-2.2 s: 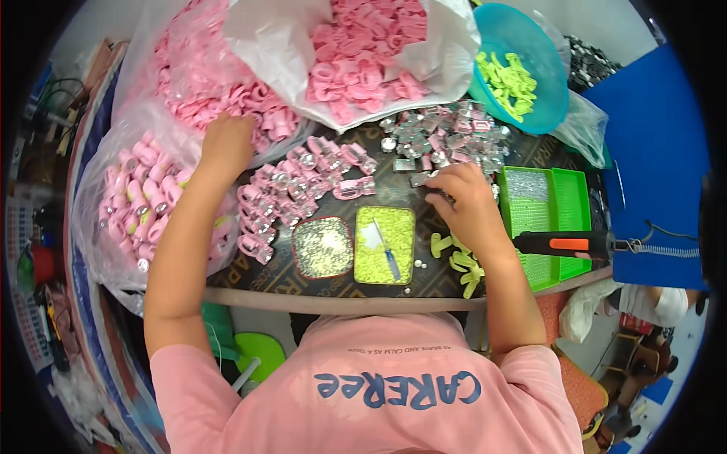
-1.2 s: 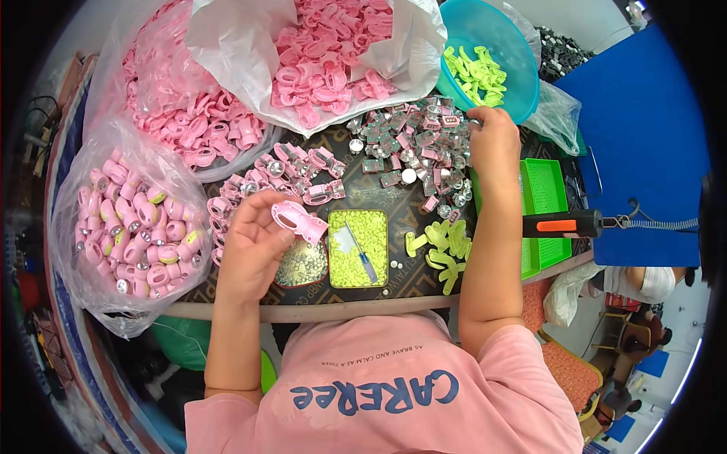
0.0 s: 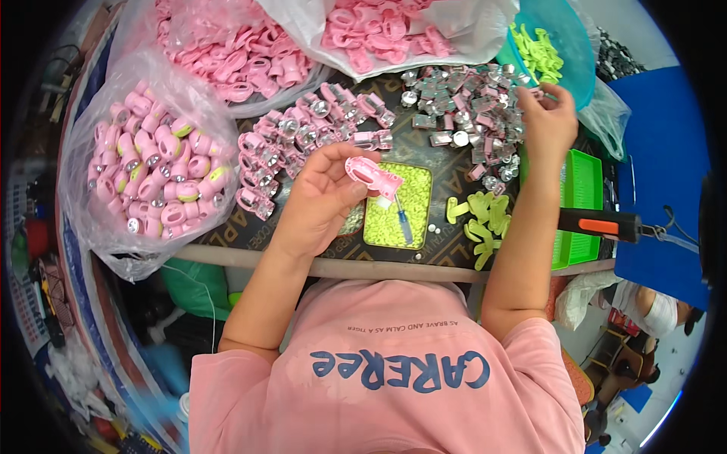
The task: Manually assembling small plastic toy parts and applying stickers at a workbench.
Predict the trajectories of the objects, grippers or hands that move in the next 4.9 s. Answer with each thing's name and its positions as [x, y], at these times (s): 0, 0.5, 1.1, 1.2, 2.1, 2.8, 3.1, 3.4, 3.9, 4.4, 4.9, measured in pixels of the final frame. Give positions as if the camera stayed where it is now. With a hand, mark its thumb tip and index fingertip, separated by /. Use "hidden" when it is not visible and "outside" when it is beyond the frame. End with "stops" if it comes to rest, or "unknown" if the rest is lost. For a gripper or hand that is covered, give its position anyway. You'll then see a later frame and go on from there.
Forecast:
pink plastic shell half: [374, 178] [389, 207] [366, 192] [374, 193] [382, 192] [378, 207] [354, 212] [362, 190] [366, 191] stops
battery module with LED reflector: [536, 94] [393, 173] [408, 170] [393, 172] [389, 189] [386, 201] [360, 210] [367, 196] [378, 183] stops
left hand: [362, 187]/[358, 152] [372, 176]/[381, 164] [377, 206]/[365, 165] [359, 192]/[356, 163] [349, 176]/[358, 168] [378, 208]/[384, 186] [352, 166]/[380, 180] [376, 180]/[382, 151] [383, 191]/[377, 179] [374, 191]/[369, 185] [371, 197]/[365, 186]
right hand: [520, 88]/[538, 89] [403, 180]/[394, 158] [420, 173]/[411, 151] [401, 185]/[395, 158] [390, 204]/[385, 173] [412, 174]/[399, 143] [407, 200]/[399, 185] [397, 190]/[398, 193] [411, 161]/[414, 179] [401, 177]/[401, 188] [387, 183]/[389, 185]

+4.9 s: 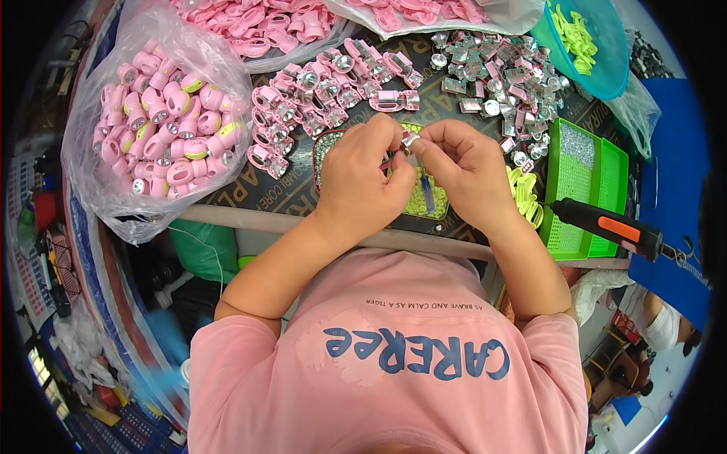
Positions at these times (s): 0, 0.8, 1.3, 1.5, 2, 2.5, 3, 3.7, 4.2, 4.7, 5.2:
pink plastic shell half: [393, 154] hidden hidden hidden [354, 77] stops
battery module with LED reflector: [404, 145] hidden hidden hidden [357, 81] stops
pink plastic shell half: hidden hidden hidden hidden hidden hidden [400, 93] [445, 144] [445, 143] [428, 145] [401, 159]
battery module with LED reflector: hidden hidden hidden hidden hidden [523, 57] [564, 59] [460, 140] [454, 142] [440, 149] [410, 160]
left hand: [397, 158]/[392, 145] [368, 124]/[385, 94] [351, 87]/[375, 75] [342, 89]/[368, 66] [239, 21]/[248, 11] [248, 15]/[246, 8] [397, 101]/[408, 85] [439, 143]/[444, 126] [431, 138]/[437, 125] [423, 136]/[427, 118] [402, 138]/[419, 115]
right hand: [416, 145]/[417, 147] [449, 119]/[447, 101] [513, 77]/[517, 71] [549, 54]/[554, 51] [533, 65]/[529, 56] [528, 63]/[532, 56] [569, 57]/[567, 48] [462, 149]/[460, 131] [456, 167]/[461, 132] [438, 167]/[450, 142] [454, 147]/[452, 141]

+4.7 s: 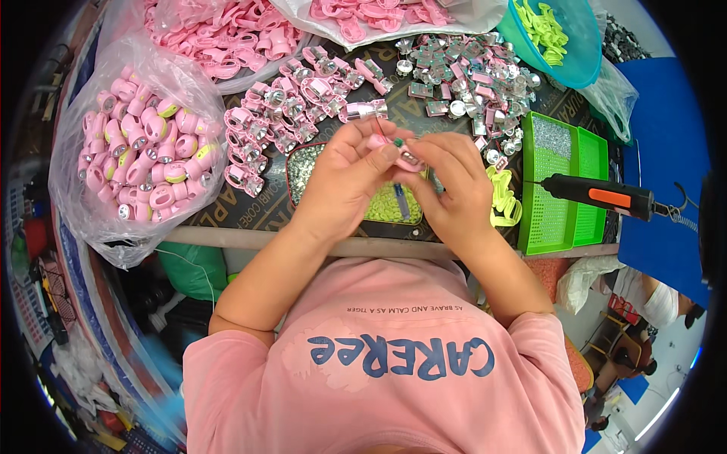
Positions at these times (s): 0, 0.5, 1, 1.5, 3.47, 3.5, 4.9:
pink plastic shell half: [395, 153] [369, 170] [371, 153] [371, 155] [341, 160] [345, 168] [387, 184]
battery module with LED reflector: [407, 155] [377, 170] [385, 147] [378, 151] [349, 158] [353, 166] [392, 182]
left hand: [388, 145]/[393, 126] [367, 150]/[384, 124] [385, 158]/[378, 153] [382, 163]/[382, 136] [342, 166]/[348, 146] [345, 174]/[351, 152] [387, 192]/[388, 162]
right hand: [408, 173]/[416, 148] [420, 153]/[417, 148] [406, 149]/[409, 144] [405, 163]/[404, 151] [446, 211]/[444, 200] [444, 214]/[442, 201] [419, 167]/[420, 154]

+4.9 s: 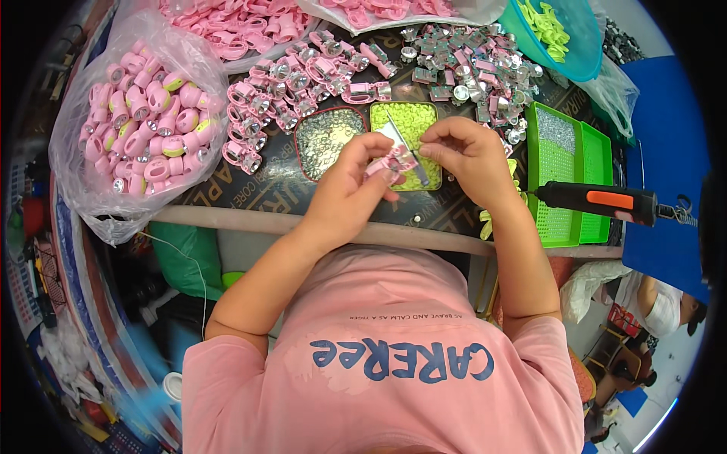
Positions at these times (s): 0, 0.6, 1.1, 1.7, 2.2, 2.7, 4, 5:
pink plastic shell half: [390, 165] [392, 164] [390, 157] [369, 125] [327, 108] [308, 116] [302, 127] [344, 131]
battery module with LED reflector: [395, 162] [396, 159] [396, 150] [373, 120] [333, 103] [311, 113] [305, 125] [347, 129]
small lime-green switch button: hidden hidden hidden hidden [331, 117] [318, 123] [307, 134] [352, 143]
left hand: [390, 171]/[391, 142] [392, 148]/[407, 145] [391, 141]/[406, 138] [357, 117]/[376, 109] [308, 106]/[327, 92] [309, 135]/[315, 98] [299, 146]/[297, 111] [343, 152]/[341, 111]
right hand: [423, 150]/[425, 137] [420, 170]/[418, 161] [420, 166]/[418, 155] [398, 166]/[379, 130] outside outside outside [410, 70]/[406, 42]

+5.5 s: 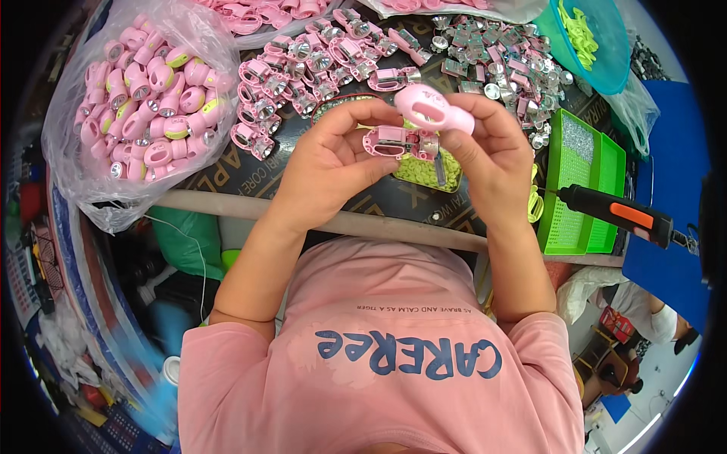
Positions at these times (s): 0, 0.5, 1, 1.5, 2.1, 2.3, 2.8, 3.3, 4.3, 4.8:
pink plastic shell half: [399, 143] [397, 146] [397, 143] [400, 145] [404, 169] [407, 172] [407, 173] [411, 175] [405, 174] [418, 160]
small lime-green switch button: [406, 157] [405, 154] [404, 150] [406, 147] [410, 172] [414, 177] [416, 181] [418, 179] [411, 177] [426, 159]
pink printed shell cover: [434, 110] [400, 136] [401, 130] [404, 130] [408, 154] [411, 158] [411, 161] [420, 153] [407, 161] [420, 145]
left hand: [393, 166]/[393, 109] [392, 164]/[385, 96] [389, 152]/[391, 93] [391, 145]/[401, 100] [400, 174]/[406, 119] [404, 182]/[412, 124] [408, 187]/[412, 127] [411, 186]/[415, 116] [401, 181]/[408, 129] [322, 152]/[328, 141]
right hand: [439, 138]/[445, 100] [406, 160]/[421, 123] [418, 159]/[418, 114] [419, 169]/[419, 119] [425, 187]/[433, 134] [438, 178]/[437, 138] [439, 180]/[435, 152] [450, 176]/[444, 143] [412, 190]/[424, 155] [424, 178]/[434, 134]

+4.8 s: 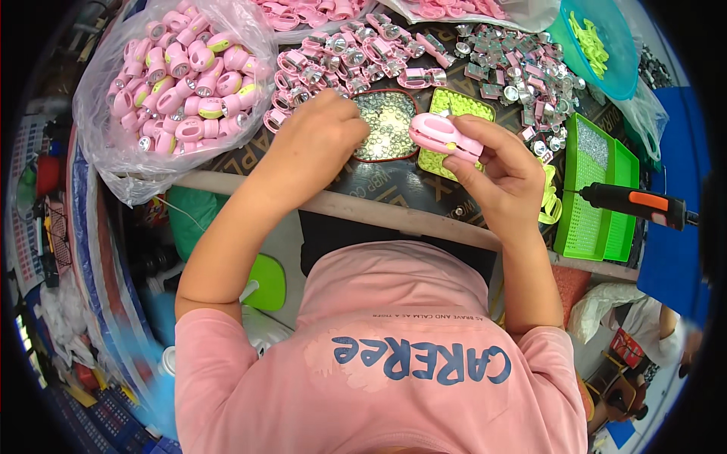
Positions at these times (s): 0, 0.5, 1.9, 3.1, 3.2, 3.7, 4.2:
pink plastic shell half: [444, 146] [453, 140] [470, 134] [543, 124] [545, 124] [526, 112] [493, 132]
small lime-green switch button: [451, 146] [459, 138] [479, 135] [562, 134] [559, 134] [524, 132] [494, 131]
pink printed shell cover: [445, 133] [454, 126] [471, 119] [548, 108] [547, 108] [528, 99] [494, 121]
left hand: [351, 142]/[358, 131] [371, 146]/[372, 137] [413, 125]/[424, 109] [511, 114]/[533, 68] [509, 115]/[511, 84] [488, 112]/[491, 84] [464, 135]/[492, 93]
right hand: [448, 165]/[459, 122] [457, 158]/[468, 114] [470, 144]/[488, 112] [536, 135]/[571, 104] [533, 133]/[567, 103] [521, 125]/[550, 99] [487, 142]/[505, 108]

